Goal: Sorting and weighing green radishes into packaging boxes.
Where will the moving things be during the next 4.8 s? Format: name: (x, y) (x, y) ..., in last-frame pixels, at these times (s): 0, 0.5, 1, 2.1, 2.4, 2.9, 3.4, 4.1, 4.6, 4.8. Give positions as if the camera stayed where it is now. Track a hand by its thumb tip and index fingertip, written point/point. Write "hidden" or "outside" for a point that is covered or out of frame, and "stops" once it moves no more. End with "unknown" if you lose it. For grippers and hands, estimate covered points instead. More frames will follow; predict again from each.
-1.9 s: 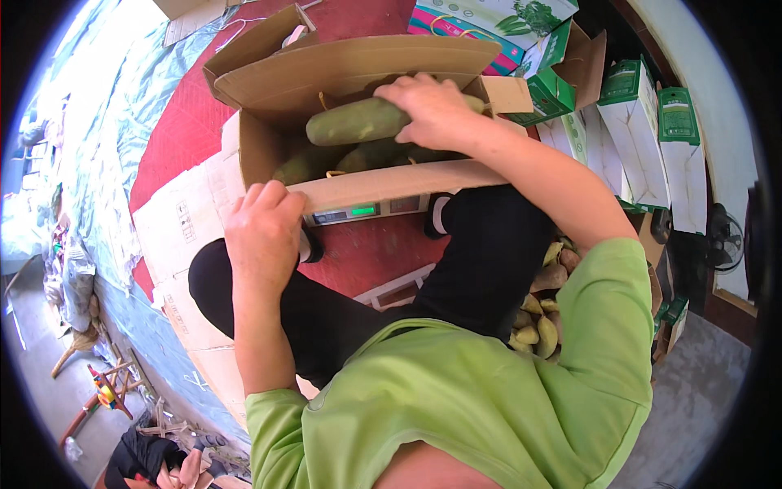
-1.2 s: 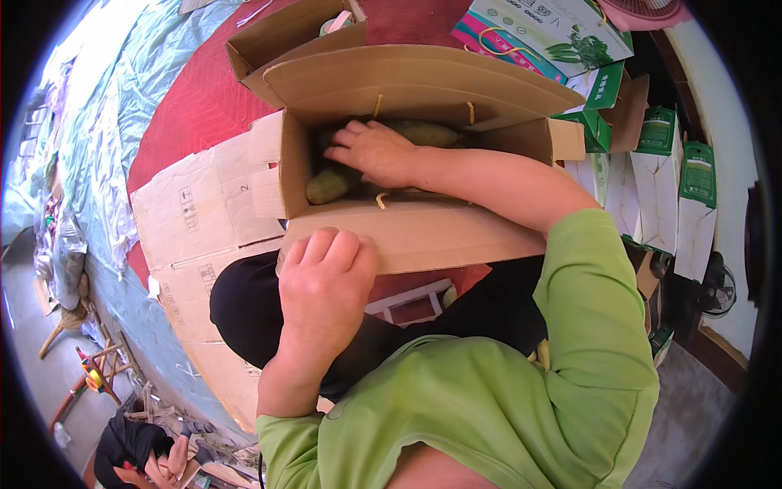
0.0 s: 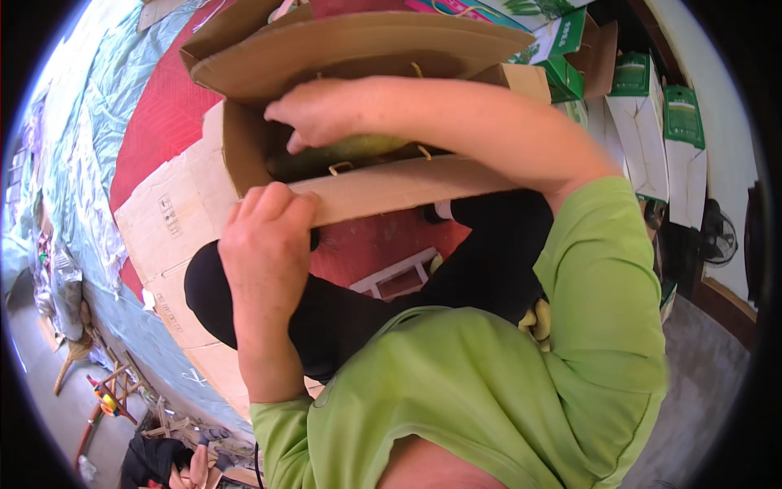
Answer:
cardboard packaging box with yellow handles: (373, 122) (394, 120) (390, 114) (395, 127) (394, 122) (390, 124) (395, 120) (386, 117) (398, 142) (398, 145)
plump yellow-green radish: hidden hidden hidden (556, 293) (599, 227) (464, 81) (421, 134) stops
slender green radish: hidden hidden hidden hidden hidden hidden (510, 276) (484, 264) (514, 272) (549, 232)
left hand: (302, 217)/(308, 204) (278, 201)/(283, 182) (266, 181)/(265, 167) (290, 192)/(286, 181) (296, 192)/(290, 185) (296, 195)/(295, 185) (286, 188)/(282, 179) (285, 181)/(270, 176) (303, 189)/(290, 184) (304, 192)/(294, 184)
right hand: (298, 149)/(281, 120) (574, 108)/(568, 80) (513, 289)/(519, 279) (545, 306)/(559, 288) (593, 240)/(614, 220) (481, 108)/(477, 58) (556, 186)/(563, 169) (467, 288)/(488, 277) (511, 270)/(510, 268) (551, 239)/(551, 227)

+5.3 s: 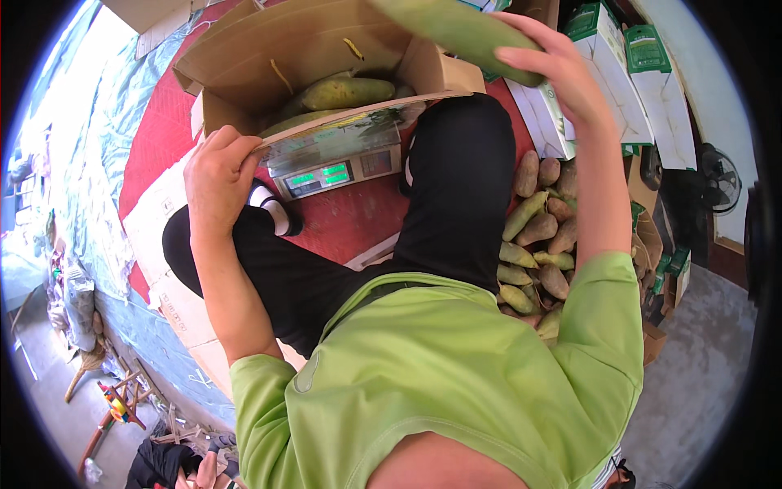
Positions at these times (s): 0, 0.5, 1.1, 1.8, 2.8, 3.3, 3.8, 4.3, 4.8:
cardboard packaging box with yellow handles: (320, 88) (318, 100) (332, 91) (326, 89) (333, 99) (332, 95) (323, 78) (317, 79) (312, 67)
slender green radish: (462, 32) (307, 95) (307, 95) (307, 95) (307, 95) (307, 95) (307, 95) hidden hidden
large green radish with roots: hidden hidden hidden hidden (513, 284) (535, 250) (500, 21) (304, 106) (304, 106)
left hand: (256, 150)/(255, 140) (252, 150)/(251, 138) (248, 133)/(241, 125) (234, 127)/(229, 123) (255, 126)/(241, 123) (259, 130)/(247, 124) (262, 133)/(253, 128) (260, 140)/(252, 129) (275, 130)/(267, 124)
right hand: (505, 54)/(490, 19) (322, 70)/(313, 47) (514, 216)/(515, 206) (489, 289)/(494, 276) (513, 291)/(510, 287) (552, 248)/(564, 240) (567, 35)/(569, 17) (411, 20)/(411, 10) (412, 3)/outside

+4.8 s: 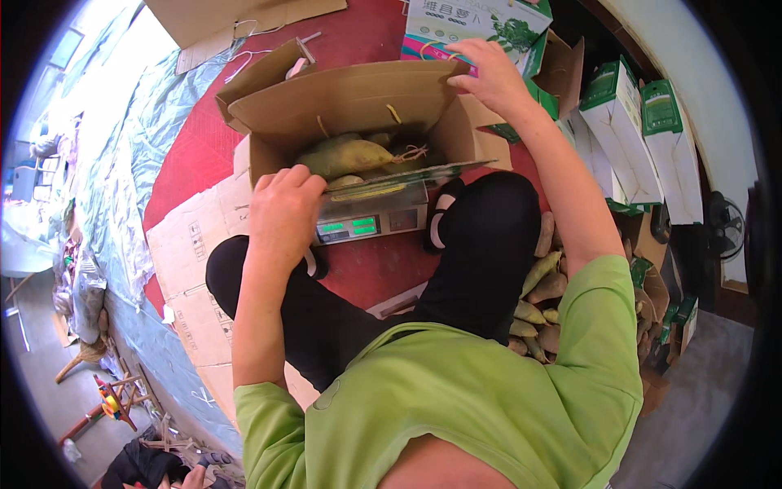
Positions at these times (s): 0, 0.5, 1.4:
cardboard packaging box with yellow handles: (360, 137) (317, 130) (188, 324)
left hand: (324, 195)/(318, 189) (266, 202)/(260, 200) (179, 393)/(179, 397)
right hand: (452, 78)/(449, 51) (377, 46)/(383, 37) (169, 288)/(170, 284)

